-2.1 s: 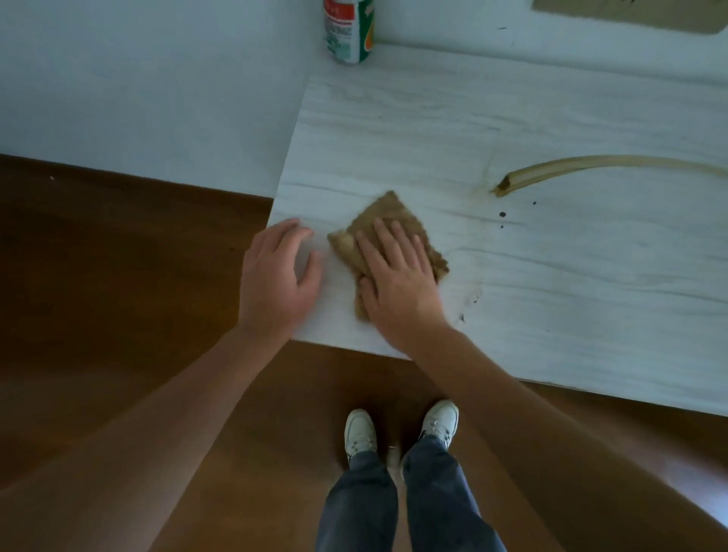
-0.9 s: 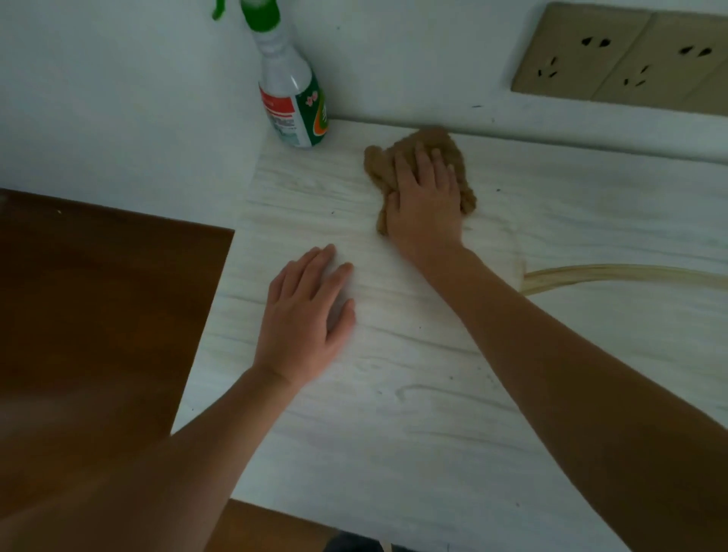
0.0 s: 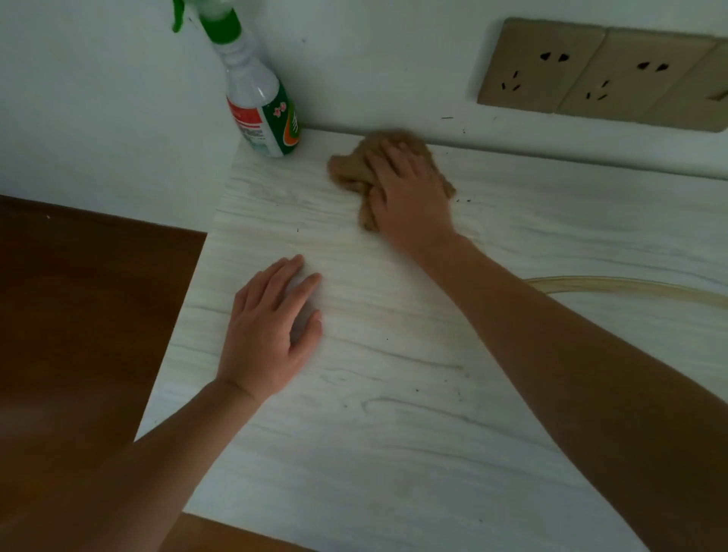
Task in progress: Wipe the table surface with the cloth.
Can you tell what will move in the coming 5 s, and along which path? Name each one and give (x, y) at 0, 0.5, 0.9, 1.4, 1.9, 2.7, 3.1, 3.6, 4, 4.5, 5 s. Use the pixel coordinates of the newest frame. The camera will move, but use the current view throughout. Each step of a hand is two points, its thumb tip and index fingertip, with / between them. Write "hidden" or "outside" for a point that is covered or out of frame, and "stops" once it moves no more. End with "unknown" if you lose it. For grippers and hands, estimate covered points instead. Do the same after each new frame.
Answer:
brown cloth: (390, 176) (495, 189) (341, 228) (451, 201) (481, 297) (505, 252) (422, 270) (592, 214) (579, 220) (563, 194) (557, 187)
left hand: (314, 312)/(312, 275) (313, 313)/(311, 276) (315, 313)/(309, 274) (313, 312)/(309, 276) (313, 312)/(310, 276) (312, 312)/(309, 276) (316, 313)/(312, 275) (389, 343)/(377, 301) (408, 356)/(393, 310) stops
right hand: (378, 189)/(375, 158) (468, 196)/(485, 160) (334, 263)/(324, 232) (424, 220)/(436, 184) (469, 329)/(462, 282) (491, 279)/(489, 238) (395, 295)/(400, 253) (575, 233)/(582, 194) (543, 247)/(544, 212) (537, 209)/(540, 174) (542, 196)/(542, 160)

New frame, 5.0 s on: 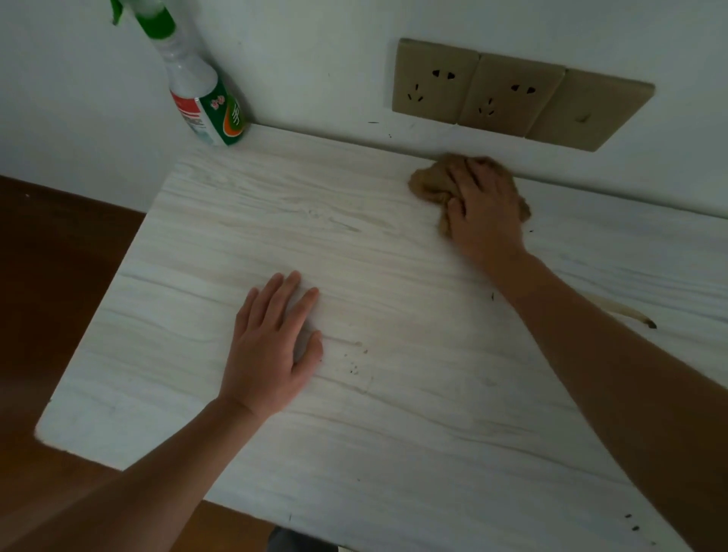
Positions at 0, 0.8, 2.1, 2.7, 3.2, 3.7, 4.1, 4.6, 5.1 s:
brown cloth: (469, 191) (526, 222) (618, 313) (635, 315) (494, 372) (365, 381) (349, 376) (243, 393) (228, 411)
left hand: (314, 333)/(310, 290) (315, 332)/(309, 289) (315, 333)/(309, 290) (317, 333)/(309, 289) (312, 335)/(308, 293) (259, 341)/(274, 307) (210, 336)/(233, 296) stops
right hand: (454, 198)/(458, 167) (499, 235)/(510, 201) (587, 328)/(598, 289) (604, 332)/(616, 296) (476, 393)/(489, 346) (333, 394)/(361, 352) (331, 397)/(357, 355) (214, 417)/(240, 371) (195, 429)/(231, 391)

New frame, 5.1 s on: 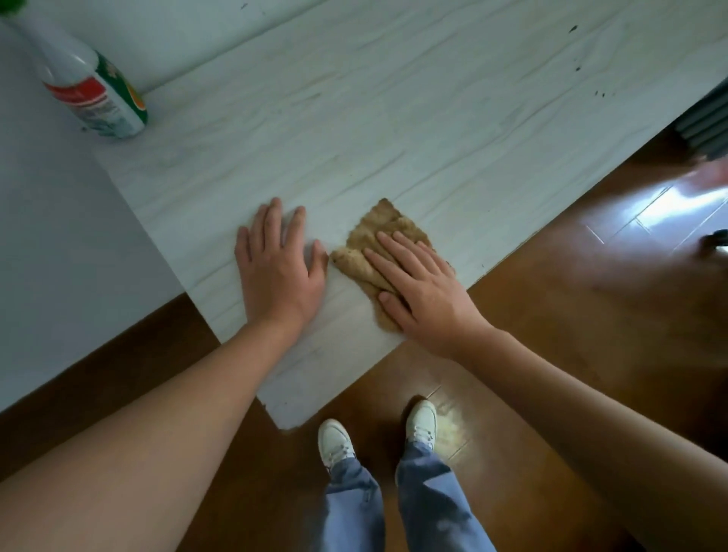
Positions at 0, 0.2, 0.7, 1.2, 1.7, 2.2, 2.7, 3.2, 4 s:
brown cloth: (387, 257) (437, 221) (382, 289) (363, 153) (329, 228) (376, 168) (401, 197) (503, 111) (412, 92)
left hand: (314, 243)/(295, 210) (312, 243)/(295, 211) (294, 247)/(286, 220) (270, 244)/(256, 214) (271, 244)/(255, 210) (271, 242)/(255, 210) (280, 241)/(260, 215) (409, 206)/(374, 195) (405, 207)/(372, 192)
right hand: (381, 290)/(372, 250) (429, 244)/(434, 204) (384, 325)/(367, 286) (363, 176)/(358, 143) (334, 262)/(311, 229) (364, 201)/(357, 162) (410, 223)/(385, 192) (504, 135)/(488, 105) (419, 113)/(394, 90)

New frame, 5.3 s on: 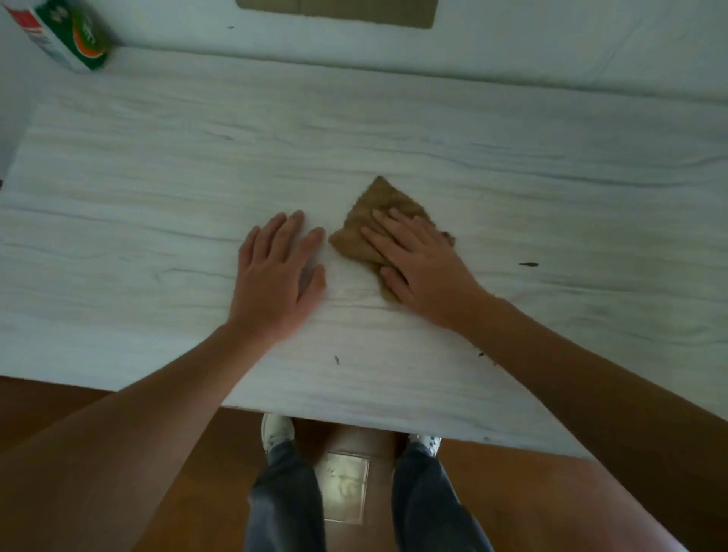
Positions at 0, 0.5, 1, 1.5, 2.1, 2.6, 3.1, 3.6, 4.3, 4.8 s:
brown cloth: (387, 233) (470, 142) (553, 121) (511, 194) (382, 108) (595, 121) (608, 198) (509, 284) (422, 336) (319, 365)
left hand: (316, 269)/(313, 232) (316, 265)/(312, 228) (319, 264)/(310, 230) (381, 246)/(368, 212) (347, 242)/(335, 205) (354, 243)/(336, 210) (427, 251)/(415, 217) (419, 251)/(413, 222) (233, 328)/(227, 291) (224, 333)/(219, 298)
right hand: (385, 265)/(372, 229) (453, 170)/(453, 138) (551, 135)/(554, 101) (515, 216)/(500, 183) (374, 122)/(368, 96) (594, 129)/(597, 97) (590, 224)/(587, 186) (517, 313)/(500, 279) (391, 363)/(408, 313) (333, 392)/(297, 377)

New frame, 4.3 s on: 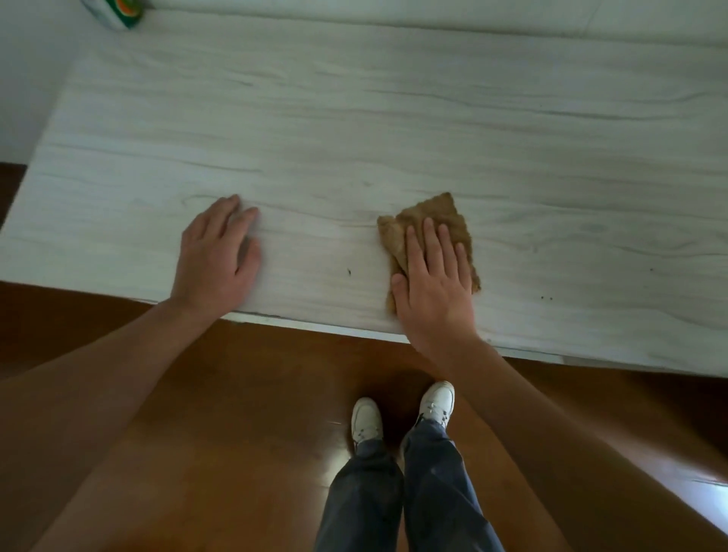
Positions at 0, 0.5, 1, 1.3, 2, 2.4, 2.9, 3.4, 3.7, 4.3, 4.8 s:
brown cloth: (429, 247) (335, 273) (540, 313) (580, 268) (529, 296) (652, 295) (722, 294) outside outside outside outside
left hand: (255, 241)/(250, 213) (247, 244)/(242, 219) (395, 270)/(395, 243) (424, 274)/(422, 244) (421, 267)/(419, 241) (518, 268)/(511, 237) (614, 302)/(590, 270) (716, 315)/(692, 271) (720, 314)/(693, 271) (720, 313)/(692, 271) (713, 313)/(692, 271)
right hand: (401, 271)/(416, 228) (348, 298)/(314, 286) (569, 328)/(536, 294) (564, 288)/(564, 249) (523, 316)/(511, 279) (615, 317)/(618, 270) (701, 315)/(689, 276) outside outside outside outside

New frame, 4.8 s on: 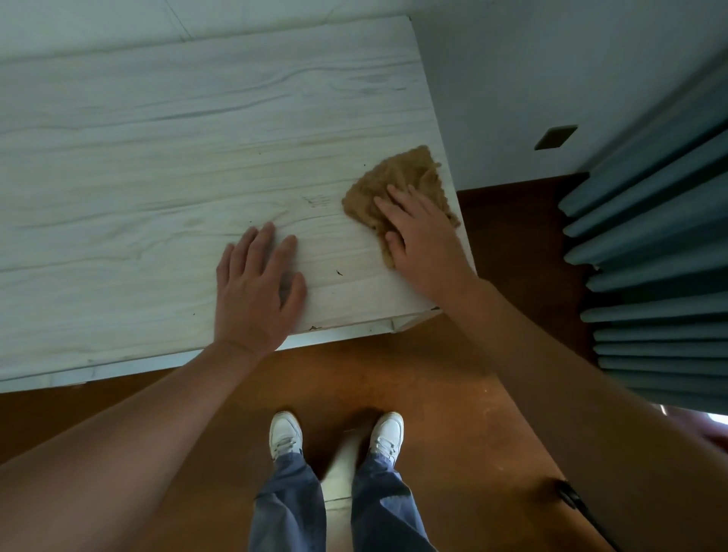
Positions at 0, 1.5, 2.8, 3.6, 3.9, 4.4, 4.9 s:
brown cloth: (400, 199) (296, 115) (388, 57) (372, 120) (308, 186) (404, 201) (418, 272)
left hand: (296, 274)/(287, 239) (223, 189)/(216, 157) (224, 187)/(218, 155) (222, 188)/(215, 153) (223, 189)/(215, 156) (254, 274)/(249, 239) (253, 277)/(248, 240)
right hand: (391, 231)/(382, 196) (284, 140)/(282, 116) (375, 77)/(378, 51) (367, 141)/(360, 114) (305, 219)/(287, 196) (405, 230)/(393, 197) (401, 301)/(403, 264)

